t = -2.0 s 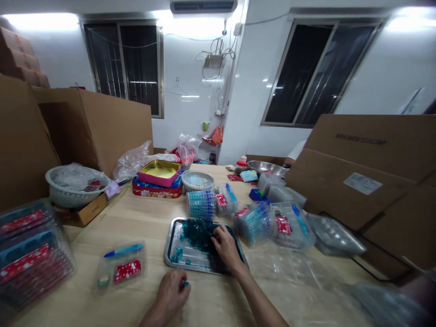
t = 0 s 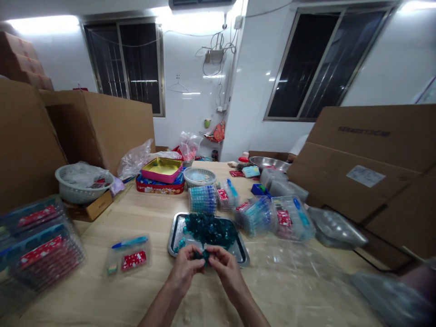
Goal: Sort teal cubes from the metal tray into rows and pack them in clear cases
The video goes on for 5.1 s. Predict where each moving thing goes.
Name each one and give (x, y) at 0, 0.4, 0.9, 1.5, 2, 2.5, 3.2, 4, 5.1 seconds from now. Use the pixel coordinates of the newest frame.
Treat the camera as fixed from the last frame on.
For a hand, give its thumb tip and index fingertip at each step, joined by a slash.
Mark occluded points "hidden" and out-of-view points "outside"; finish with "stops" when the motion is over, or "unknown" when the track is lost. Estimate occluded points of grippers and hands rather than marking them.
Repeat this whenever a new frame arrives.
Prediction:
teal cube: hidden (215, 265) (221, 271) (219, 276) (223, 274) stops
teal cube: hidden hidden hidden hidden hidden (225, 298) (234, 303) (222, 289) (217, 291)
left hand: (208, 260)/(201, 254) (220, 281)/(215, 274) (218, 289)/(215, 282) (218, 274)/(214, 277) (223, 278)/(222, 279) (227, 288)/(222, 288) (222, 292)/(219, 290) (225, 294)/(220, 290) (223, 289)/(213, 294)
right hand: (208, 259)/(209, 249) (218, 266)/(219, 260) (229, 276)/(221, 272) (224, 276)/(215, 273) (223, 290)/(222, 286) (228, 301)/(227, 296) (238, 304)/(234, 296) (226, 294)/(226, 290) (224, 300)/(222, 301)

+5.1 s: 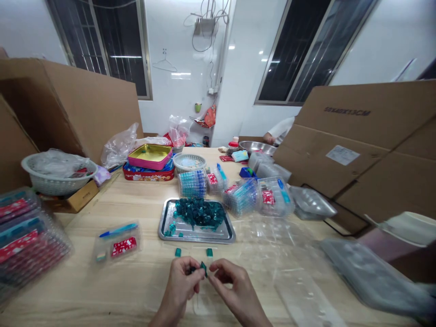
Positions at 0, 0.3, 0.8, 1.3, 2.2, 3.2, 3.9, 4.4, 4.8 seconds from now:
teal cube: (204, 267) (206, 272) (203, 271) (205, 277) (210, 261) stops
teal cube: hidden hidden hidden hidden (194, 273) (212, 284) (219, 276) (216, 273) (213, 279)
left hand: (210, 265)/(201, 270) (211, 273)/(206, 277) (203, 271)/(203, 273) (210, 277)/(203, 270) (190, 254)/(196, 261) (212, 283)/(203, 280) (198, 265)/(195, 261) (216, 276)/(210, 281) (214, 284)/(208, 283)
right hand: (211, 274)/(208, 275) (209, 276)/(208, 284) (206, 278)/(207, 288) (207, 281)/(203, 274) (216, 262)/(209, 265) (208, 287)/(215, 289) (219, 272)/(221, 278) (218, 278)/(218, 279) (218, 280)/(215, 270)

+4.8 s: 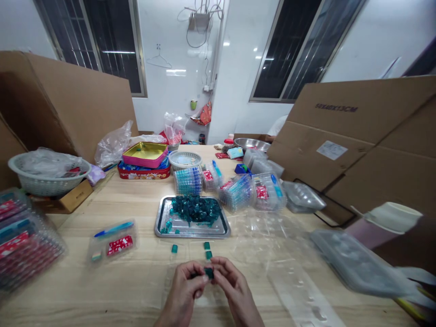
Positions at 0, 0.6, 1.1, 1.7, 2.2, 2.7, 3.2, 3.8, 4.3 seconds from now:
clear plastic insert tray: (209, 277) (209, 277) (209, 277) (209, 277) (209, 277) (209, 277) (209, 265) (208, 272) (208, 272)
teal cube: (209, 272) (210, 276) (217, 271) (214, 267) (211, 264) (211, 264) (210, 262) (206, 263) (206, 263)
teal cube: (193, 276) (194, 279) (195, 282) (197, 273) (212, 273) (214, 273) (214, 272) (209, 273) (209, 273)
teal cube: hidden hidden hidden hidden hidden hidden hidden (192, 229) (201, 252)
left hand: (209, 277)/(204, 276) (205, 282)/(202, 279) (203, 264)/(202, 270) (195, 256)/(203, 263) (212, 281)/(211, 267) (210, 273)/(214, 276) (215, 279)/(221, 279) (199, 251)/(199, 253) (208, 259)/(201, 257)
right hand: (214, 273)/(211, 263) (215, 280)/(217, 272) (221, 269)/(220, 274) (208, 280)/(205, 282) (214, 274)/(217, 276) (223, 280)/(220, 282) (210, 244)/(206, 247) (195, 231)/(193, 230) (204, 256)/(205, 254)

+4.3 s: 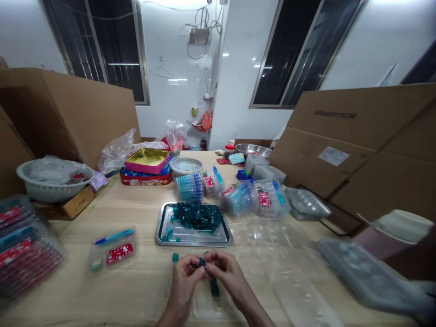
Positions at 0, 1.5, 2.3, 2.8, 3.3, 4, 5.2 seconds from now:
clear case with blue pen and red card: (114, 250) (114, 250) (114, 250) (114, 250) (114, 250) (120, 248) outside
clear plastic insert tray: (211, 282) (211, 282) (211, 282) (202, 320) (152, 264) (114, 246) outside
teal cube: hidden (204, 257) (204, 257) (213, 288) (182, 251) (135, 233) hidden
teal cube: (205, 262) (205, 262) (205, 262) (207, 302) (160, 256) (116, 236) hidden
teal cube: (206, 273) (206, 273) (206, 273) (204, 319) (147, 260) (104, 241) hidden
teal cube: (213, 281) (213, 281) (213, 281) outside (135, 262) (93, 244) hidden
teal cube: (202, 262) (214, 306) (213, 310) (176, 285) (143, 263) (100, 247) hidden
left hand: (209, 269)/(202, 267) (213, 309)/(218, 312) (210, 309)/(212, 322) unknown
right hand: (205, 265)/(206, 264) (223, 305)/(217, 306) (223, 314)/(217, 316) (225, 296)/(219, 295) (180, 255)/(182, 246) (133, 232)/(137, 236) (84, 249)/(87, 246)

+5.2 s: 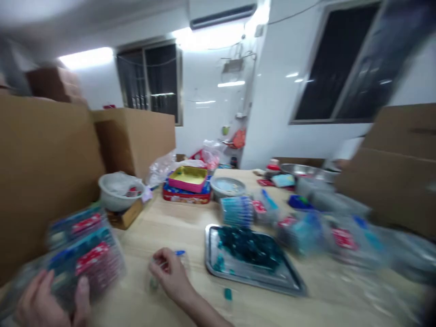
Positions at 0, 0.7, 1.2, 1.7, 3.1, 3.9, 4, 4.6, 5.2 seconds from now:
clear case with blue pen and red card: (80, 257) (98, 251) stops
clear plastic insert tray: (80, 255) (98, 249) stops
clear plastic insert tray: (225, 316) outside outside outside outside stops
teal cube: (228, 293) (245, 302) (258, 308) stops
teal cube: hidden hidden (259, 273) (246, 267) outside (261, 323) (261, 323) (265, 325) outside
teal cube: hidden hidden hidden hidden (259, 275) (259, 275) (259, 275) (258, 274) (266, 308)
right hand: (154, 265)/(154, 262) (261, 254)/(255, 245) (271, 276)/(264, 273) (248, 270)/(243, 268) outside (269, 324)/(267, 322) (270, 325)/(266, 325) (266, 279)/(259, 273) (271, 318)/(270, 310)

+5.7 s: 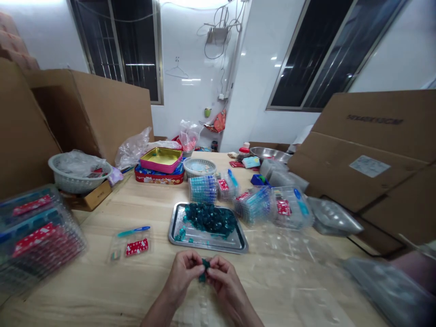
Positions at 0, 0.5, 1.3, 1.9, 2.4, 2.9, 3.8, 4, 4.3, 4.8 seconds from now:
teal cube: (202, 277) (202, 277) (203, 273) (199, 269) stops
teal cube: (206, 265) (206, 273) (206, 286) (200, 280) stops
teal cube: hidden hidden hidden (206, 240) (201, 272) (203, 274) (204, 284) (202, 280) (201, 290) (204, 293)
left hand: (209, 267)/(202, 266) (205, 275)/(202, 276) (200, 282)/(206, 282) (196, 265)/(198, 263) (201, 276)/(204, 266) (209, 285)/(200, 275) (206, 293)/(201, 278) (203, 283)/(198, 272) (197, 291)/(198, 283) (197, 292)/(204, 293)
right hand: (208, 272)/(213, 269) (209, 273)/(213, 270) (214, 266)/(209, 267) (209, 243)/(207, 239) (203, 267)/(202, 269) (205, 277)/(206, 278) (203, 287)/(206, 285) (204, 282)/(204, 280) (204, 289)/(208, 291) (214, 291)/(212, 298)

